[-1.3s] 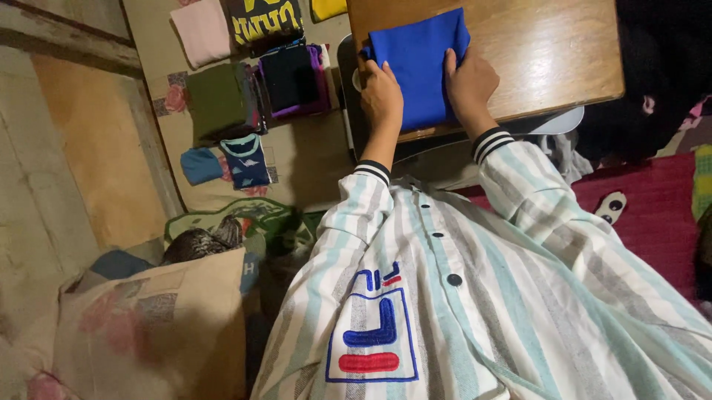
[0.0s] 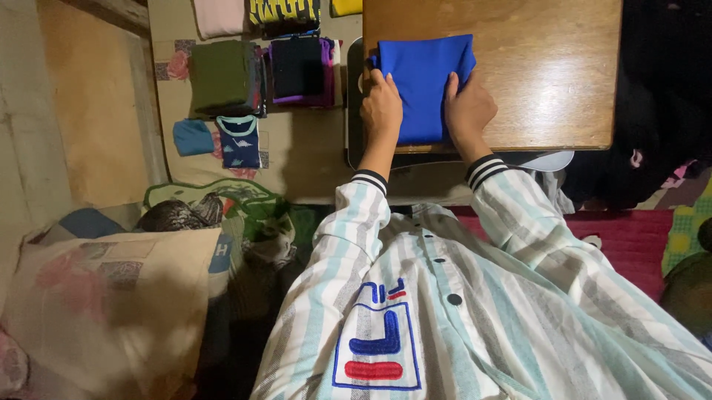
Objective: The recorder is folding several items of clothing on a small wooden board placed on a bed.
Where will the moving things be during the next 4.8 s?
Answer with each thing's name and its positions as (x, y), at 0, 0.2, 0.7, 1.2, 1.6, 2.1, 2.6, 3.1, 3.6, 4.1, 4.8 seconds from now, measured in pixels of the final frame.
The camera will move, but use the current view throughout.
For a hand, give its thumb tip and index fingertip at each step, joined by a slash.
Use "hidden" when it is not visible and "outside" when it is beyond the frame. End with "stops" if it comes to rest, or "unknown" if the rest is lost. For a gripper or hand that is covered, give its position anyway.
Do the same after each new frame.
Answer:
folded royal blue garment: (424, 88) (423, 89) (428, 91) (449, 100) (443, 103) (372, 82) (287, 69) (286, 60) (295, 67) (294, 68) (289, 69)
left hand: (390, 74)/(379, 77) (391, 74)/(381, 79) (396, 78)/(384, 82) (419, 86)/(411, 91) (413, 89)/(404, 87) (339, 75)/(332, 68) (261, 66)/(255, 60) (267, 55)/(262, 51) (272, 61)/(268, 58) (274, 62)/(267, 54) (296, 73)/(289, 53)
right hand: (454, 73)/(468, 81) (453, 74)/(470, 79) (460, 75)/(476, 84) (482, 86)/(497, 97) (472, 85)/(489, 102) (406, 67)/(418, 68) (310, 54)/(323, 56) (304, 43)/(314, 43) (315, 54)/(326, 58) (313, 54)/(324, 60) (274, 66)/(276, 47)

